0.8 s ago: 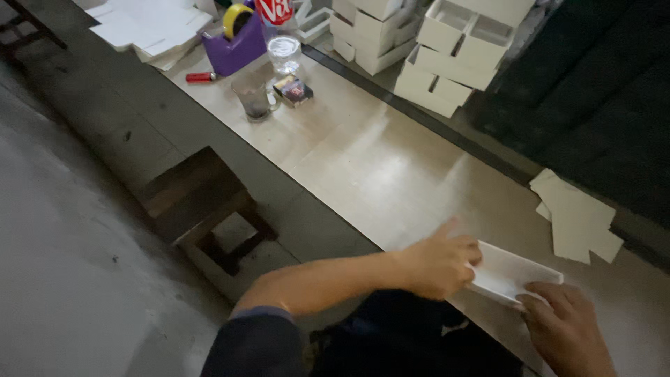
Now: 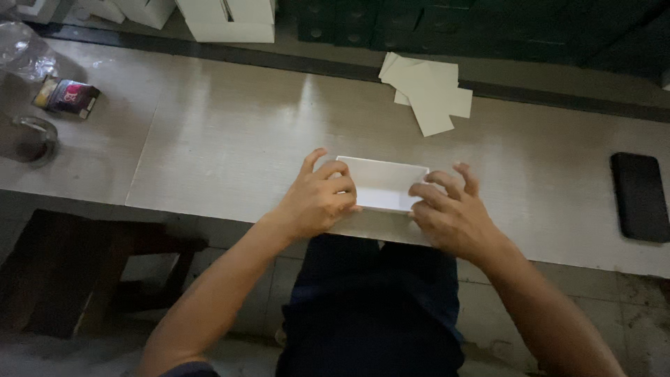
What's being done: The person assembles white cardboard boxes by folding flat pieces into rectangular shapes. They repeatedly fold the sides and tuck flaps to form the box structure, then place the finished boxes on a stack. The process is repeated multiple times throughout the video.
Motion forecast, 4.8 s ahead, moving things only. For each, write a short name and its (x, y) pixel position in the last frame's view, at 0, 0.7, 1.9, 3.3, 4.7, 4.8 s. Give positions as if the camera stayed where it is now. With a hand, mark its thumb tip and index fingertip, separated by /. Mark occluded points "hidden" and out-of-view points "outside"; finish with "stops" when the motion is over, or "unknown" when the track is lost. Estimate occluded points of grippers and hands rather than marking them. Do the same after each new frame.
white cardboard box: (382, 185) (374, 187) (379, 185) (385, 172) (377, 161) (376, 161)
flat white cardboard insert: (429, 102) (429, 102) (429, 102) (431, 101) (373, 152) (373, 155)
left hand: (363, 206)/(347, 204) (366, 218)/(367, 217) (364, 218)/(365, 216) (362, 198)/(326, 134) (345, 185)/(341, 159) (345, 184)/(336, 150)
right hand: (410, 212)/(422, 214) (393, 236)/(390, 223) (382, 245)/(389, 232) (480, 115)/(482, 108) (395, 180)/(393, 170) (395, 181)/(393, 172)

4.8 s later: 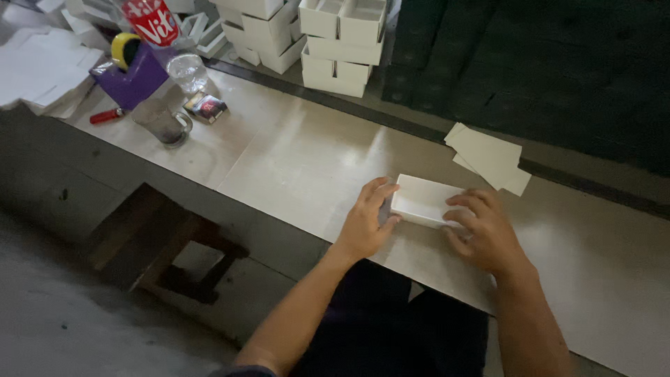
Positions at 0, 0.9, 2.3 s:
white cardboard box: (430, 204) outside hidden
left hand: (399, 216)/(398, 185) (399, 224)/(394, 199) (237, 277)/(238, 279)
right hand: (444, 229)/(444, 220) (351, 7)/outside (177, 214)/(182, 215)

